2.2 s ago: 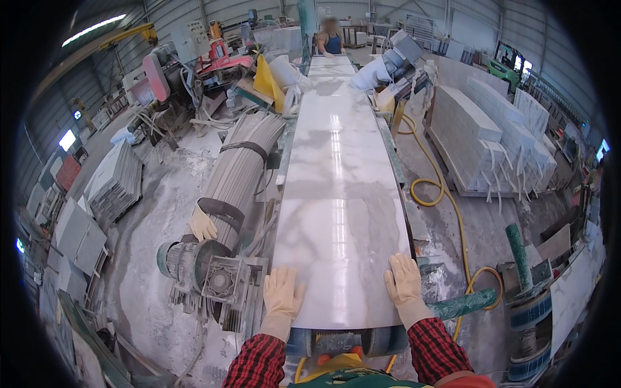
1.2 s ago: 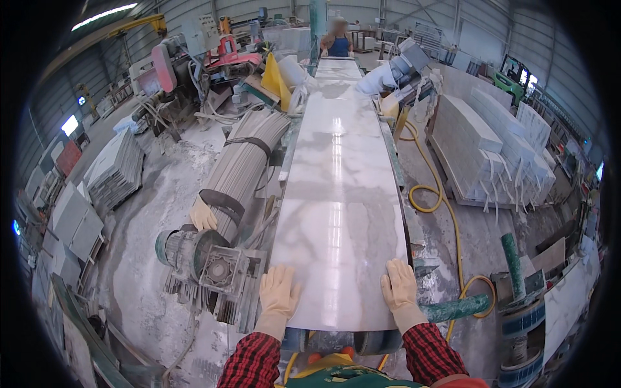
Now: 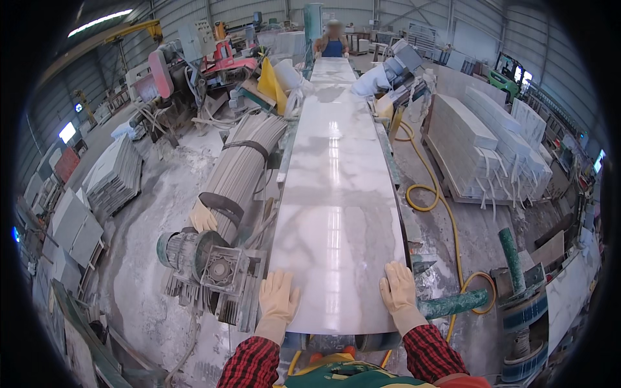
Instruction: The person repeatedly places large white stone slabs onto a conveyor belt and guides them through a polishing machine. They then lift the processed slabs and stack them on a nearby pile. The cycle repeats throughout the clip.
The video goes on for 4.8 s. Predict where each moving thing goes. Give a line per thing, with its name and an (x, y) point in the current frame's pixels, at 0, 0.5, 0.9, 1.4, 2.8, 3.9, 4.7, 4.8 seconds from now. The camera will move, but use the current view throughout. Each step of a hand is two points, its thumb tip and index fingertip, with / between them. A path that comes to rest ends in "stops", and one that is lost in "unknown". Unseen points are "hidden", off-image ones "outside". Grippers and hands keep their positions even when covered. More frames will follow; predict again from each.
white marble slab with grey veins: (337, 270) (336, 273) (338, 275) (335, 276) (337, 286) (340, 285) (343, 291) (341, 294)
right hand: (384, 281)/(388, 266) (384, 282)/(389, 270) (387, 285)/(391, 274) (383, 302)/(389, 290) (379, 252)/(387, 236) (387, 254)/(392, 240) (391, 293)/(399, 277) (390, 305)/(399, 290)

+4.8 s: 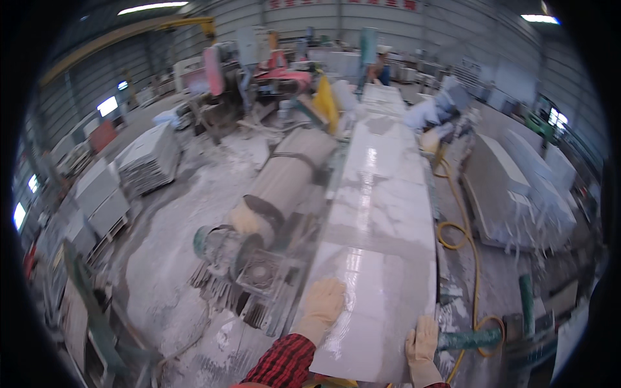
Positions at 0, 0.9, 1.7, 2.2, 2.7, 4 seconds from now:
white marble slab with grey veins: (370, 315) (370, 322) (364, 321) (353, 332) (368, 327) (502, 383)
left hand: (342, 297)/(343, 289) (335, 319)/(338, 301) (320, 361)/(329, 340) (338, 326)/(349, 301) (357, 258)/(346, 252) (484, 339)/(471, 342)
right hand: (412, 333)/(422, 319) (405, 370)/(422, 356) (362, 378)/(354, 379) (364, 383)/outside (364, 384)/(358, 387) outside

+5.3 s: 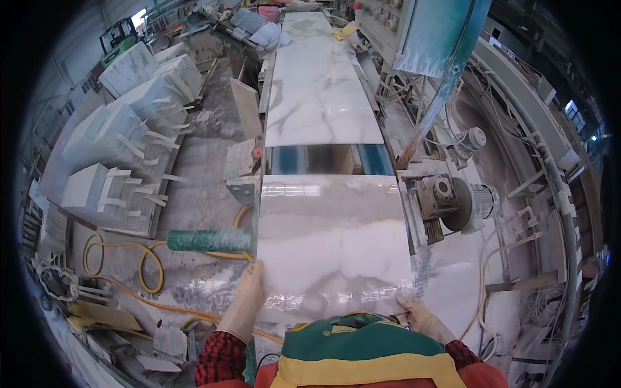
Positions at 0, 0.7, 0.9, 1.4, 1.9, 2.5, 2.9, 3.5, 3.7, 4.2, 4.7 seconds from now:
white marble slab with grey veins: (335, 242) (336, 202) (333, 203) (331, 201) (331, 199) (330, 195) (323, 203) (323, 204) (335, 191) (330, 186) (330, 186)
left hand: (257, 262)/(262, 268) (268, 272)/(281, 273) (286, 270)/(301, 274) (277, 264)/(289, 267) (279, 264)/(293, 267) (289, 256)/(298, 263) (216, 319)/(223, 317) outside outside outside outside
right hand: (399, 299)/(394, 298) (407, 260)/(398, 265) (387, 263)/(377, 270) (377, 258)/(368, 266) (378, 255)/(370, 262) (380, 245)/(370, 255) (331, 258)/(328, 255) (334, 234)/(324, 225) (403, 211)/(400, 210) (388, 283)/(387, 278) (317, 344)/(316, 337)

